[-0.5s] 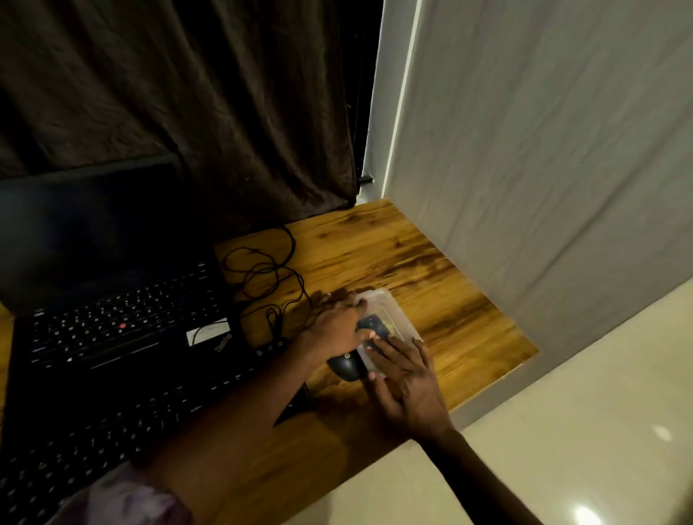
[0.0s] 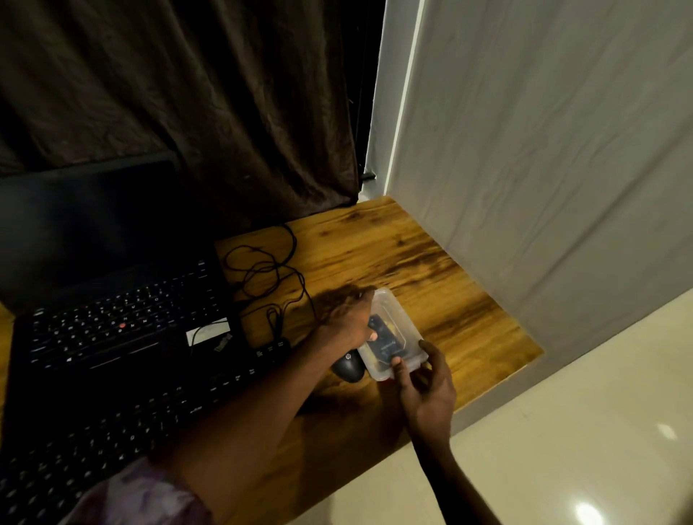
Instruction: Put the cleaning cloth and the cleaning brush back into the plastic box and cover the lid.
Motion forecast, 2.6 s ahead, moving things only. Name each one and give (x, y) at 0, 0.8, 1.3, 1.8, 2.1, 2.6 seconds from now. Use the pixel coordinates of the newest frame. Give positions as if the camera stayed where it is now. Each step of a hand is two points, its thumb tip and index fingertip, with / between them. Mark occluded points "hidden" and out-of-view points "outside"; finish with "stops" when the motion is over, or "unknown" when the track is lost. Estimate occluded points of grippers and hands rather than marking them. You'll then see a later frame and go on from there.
left hand: (375, 334)/(369, 288) (376, 332)/(368, 284) (373, 337)/(347, 279) (374, 336)/(356, 287) (374, 334)/(358, 292) (376, 327)/(354, 298)
right hand: (396, 359)/(419, 340) (414, 368)/(410, 351) (423, 368)/(436, 355) (420, 364)/(437, 352) (420, 365)/(440, 352) (414, 367)/(427, 362)

